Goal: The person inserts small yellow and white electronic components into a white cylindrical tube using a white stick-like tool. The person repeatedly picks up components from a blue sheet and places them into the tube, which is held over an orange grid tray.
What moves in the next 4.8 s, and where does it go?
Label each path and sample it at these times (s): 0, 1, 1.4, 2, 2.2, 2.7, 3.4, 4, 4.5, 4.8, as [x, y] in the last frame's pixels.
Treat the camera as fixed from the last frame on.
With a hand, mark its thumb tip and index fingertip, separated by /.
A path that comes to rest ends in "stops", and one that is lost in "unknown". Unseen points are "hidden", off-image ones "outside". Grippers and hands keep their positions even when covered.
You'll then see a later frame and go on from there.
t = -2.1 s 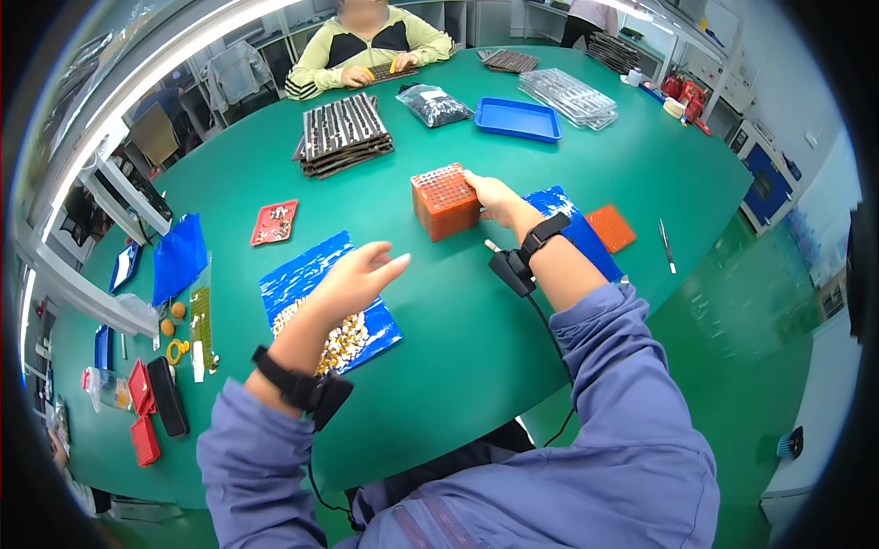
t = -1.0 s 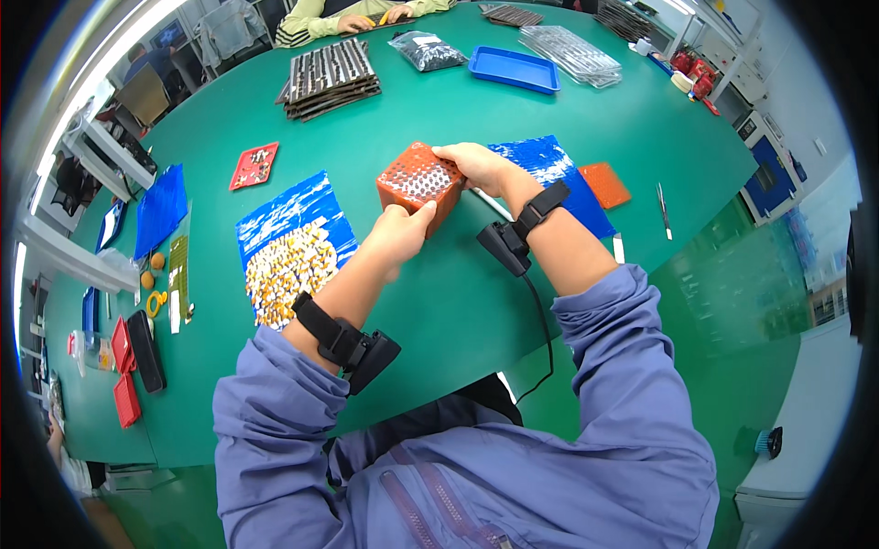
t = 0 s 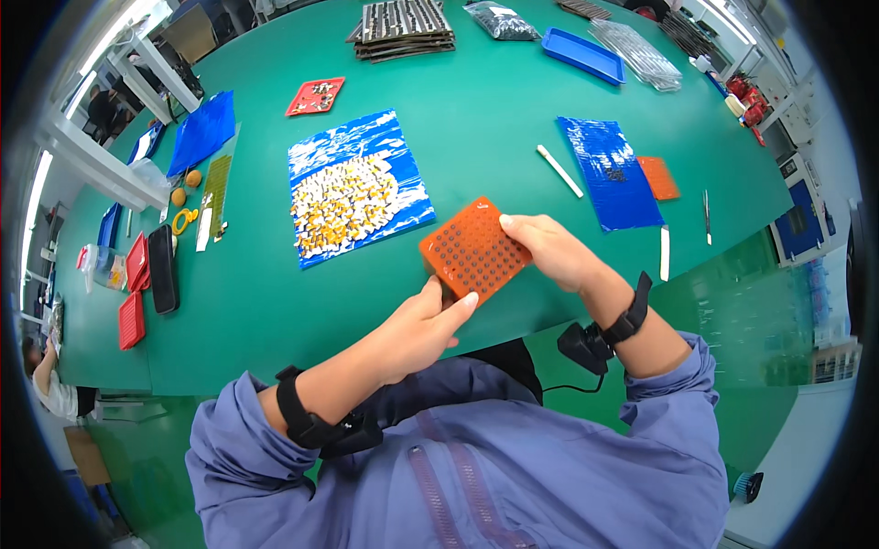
stack of orange grid trays: [475, 251] [375, 285] stops
white pen-like stick tool: [559, 170] [559, 170] [553, 161] [507, 209] [523, 202] [534, 205] [529, 181] [348, 297] [341, 318] [339, 326]
white paper strip of adhesive pads: [205, 229] [205, 229] [205, 229] [205, 229] [205, 229] [205, 228] [188, 224] [281, 300] [264, 321] [261, 324]
left hand: [474, 294]/[465, 282] [321, 296]/[315, 264] [328, 317]/[320, 271] [330, 319]/[317, 280] [328, 326]/[317, 288] [210, 249]/[203, 248] [192, 243]/[183, 239] [286, 327]/[247, 298] [310, 349]/[260, 337] [311, 350]/[269, 341]
right hand: [503, 218]/[483, 236] [449, 278]/[434, 271] [552, 183]/[561, 169] [522, 188]/[522, 191] [535, 175]/[531, 180] [545, 180]/[545, 189] [557, 166]/[544, 167] [327, 349]/[311, 338] [324, 362]/[304, 344] [320, 368]/[304, 354]

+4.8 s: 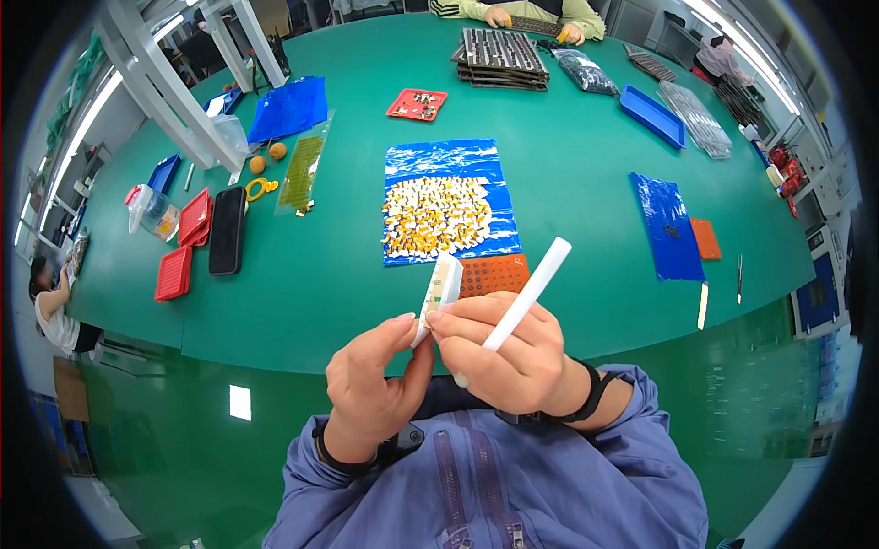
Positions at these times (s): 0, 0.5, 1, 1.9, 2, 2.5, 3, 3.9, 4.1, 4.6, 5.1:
white pen-like stick tool: [519, 307] [517, 320] [513, 327] [674, 259] [661, 271] [567, 272] [581, 317] [573, 386] [565, 407] [561, 393] [563, 391]
white paper strip of adhesive pads: [439, 295] [433, 298] [425, 296] [269, 204] [266, 206] [273, 213] stops
small beige adhesive pad: hidden hidden hidden [581, 299] [582, 304] [485, 332] [477, 340] [459, 347] [462, 348] stops
left hand: [426, 336]/[403, 318] [429, 342]/[427, 320] [422, 336]/[420, 318] [271, 215]/[264, 207] [267, 221]/[256, 207] [444, 351]/[451, 342] [468, 351]/[474, 340] [448, 354]/[453, 349] [450, 356]/[456, 349] [459, 360]/[463, 351] [459, 358]/[462, 352]
right hand: [452, 352]/[448, 335] [450, 361]/[449, 350] [437, 365]/[446, 359] [585, 309]/[619, 304] [585, 311]/[617, 302] [500, 337]/[518, 308] [489, 341]/[499, 328] [575, 462]/[559, 370] [552, 470]/[553, 398] [534, 458]/[545, 390] unknown

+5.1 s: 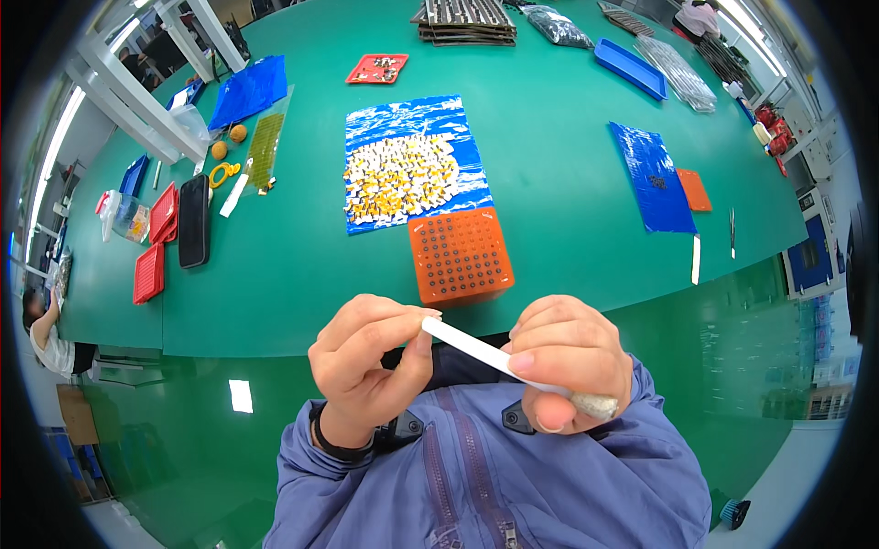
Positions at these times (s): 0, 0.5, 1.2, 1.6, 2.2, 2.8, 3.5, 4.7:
white pen-like stick tool: [515, 365] [516, 365] [518, 369] [502, 382] [362, 356] [410, 352] [421, 343] [438, 352]
small beige adhesive pad: [431, 317] [436, 318] [443, 316] [433, 321] [361, 347] [417, 346] [443, 339] [456, 349]
left hand: [423, 326]/[424, 319] [429, 328]/[430, 321] [440, 335]/[444, 313] [442, 372]/[454, 340] [361, 351]/[388, 321] [416, 350]/[426, 322] [421, 352]/[416, 312] [439, 363]/[430, 337]

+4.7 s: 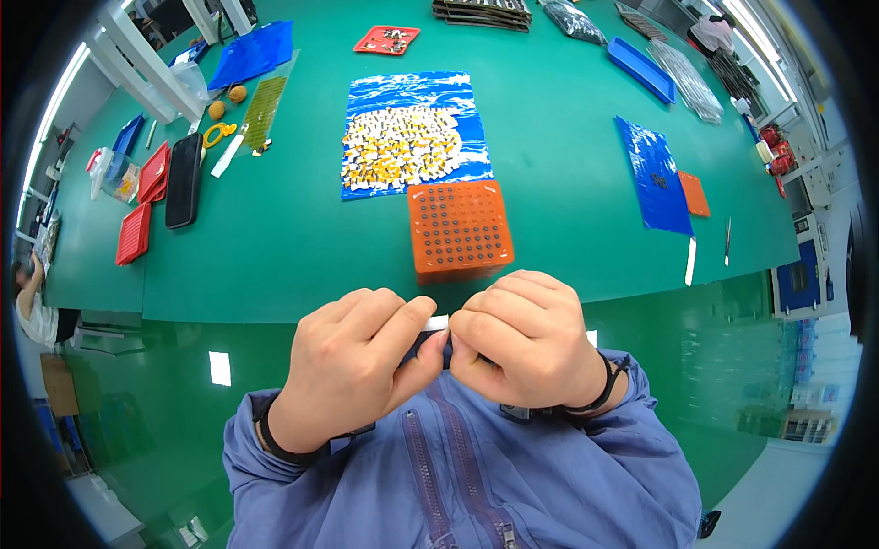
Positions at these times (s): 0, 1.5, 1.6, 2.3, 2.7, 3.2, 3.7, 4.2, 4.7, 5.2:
white pen-like stick tool: [431, 324] [437, 331] [437, 331] [438, 326] [441, 331] [445, 333] [444, 344] [430, 356] [416, 333] [422, 329]
small beige adhesive pad: [450, 323] [459, 332] [459, 332] [457, 328] [460, 332] [464, 339] [468, 346] [508, 301] [556, 247] [584, 213]
left hand: [431, 337]/[424, 307] [436, 345]/[436, 317] [436, 346]/[436, 317] [436, 341]/[435, 308] [442, 344]/[440, 311] [443, 345]/[441, 316] [442, 356]/[447, 327] [418, 348]/[447, 327] [420, 337]/[437, 306] [418, 330]/[432, 319]
right hand: [464, 330]/[478, 330] [474, 337]/[481, 336] [474, 338]/[481, 337] [473, 334]/[486, 332] [476, 339]/[495, 339] [477, 339]/[499, 341] [484, 349]/[495, 346] [525, 310]/[529, 309] [600, 214]/[601, 217] [597, 221]/[597, 221]

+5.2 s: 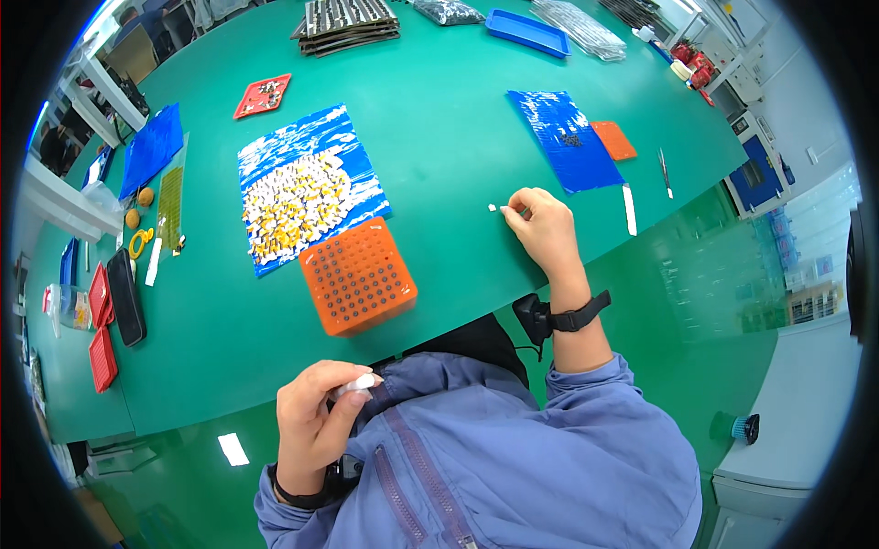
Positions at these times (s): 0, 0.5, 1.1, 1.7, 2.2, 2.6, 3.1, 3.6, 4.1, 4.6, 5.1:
white pen-like stick tool: [354, 386] [364, 394] [371, 409] [367, 407] [368, 406] [374, 405] [392, 385] [530, 232] [514, 217] [508, 215] [515, 209]
left hand: [353, 387]/[360, 375] [374, 395]/[371, 381] [373, 408]/[381, 403] [360, 404]/[371, 388] [354, 404]/[383, 402] [359, 407]/[387, 400] [390, 399]/[400, 382] [248, 355]/[222, 306] [194, 268]/[184, 241] [205, 260]/[199, 218] [196, 285]/[182, 261]
right hand: [513, 207]/[513, 207] [397, 408]/[382, 384] [375, 442]/[343, 400] [360, 421]/[337, 398] [360, 427]/[341, 403] [365, 426]/[350, 402] [375, 424]/[353, 384] [543, 218]/[492, 211] [512, 217]/[504, 219] [506, 215]/[492, 214] [516, 210]/[498, 202]

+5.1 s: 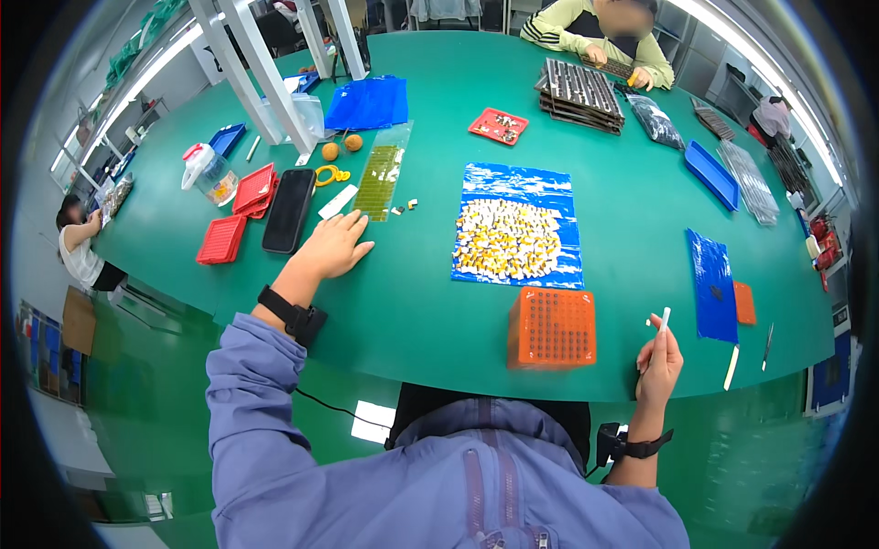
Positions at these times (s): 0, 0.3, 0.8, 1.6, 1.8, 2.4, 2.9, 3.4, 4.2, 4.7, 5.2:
white pen-like stick tool: [662, 329] [689, 348] [577, 389] [371, 309] [372, 310] [374, 307] [372, 309] stops
clear film sheet with yellow tape pieces: [382, 174] [372, 192] [361, 245] [362, 274] stops
left hand: [369, 245]/[364, 217] [363, 273]/[356, 239] [368, 346]/[351, 299] [387, 373]/[373, 338] [389, 373]/[375, 340] [390, 373]/[373, 337] [389, 373]/[373, 337] [389, 373]/[372, 337] [344, 348]/[326, 333] [358, 329]/[335, 303] [359, 333]/[344, 312]
right hand: [663, 331]/[652, 319] [693, 348]/[688, 328] [584, 469]/[585, 367] [357, 320]/[372, 313] [359, 319]/[374, 313] [359, 318]/[376, 315] [357, 320]/[373, 318] [357, 321]/[374, 319] [351, 318]/[371, 314] stops

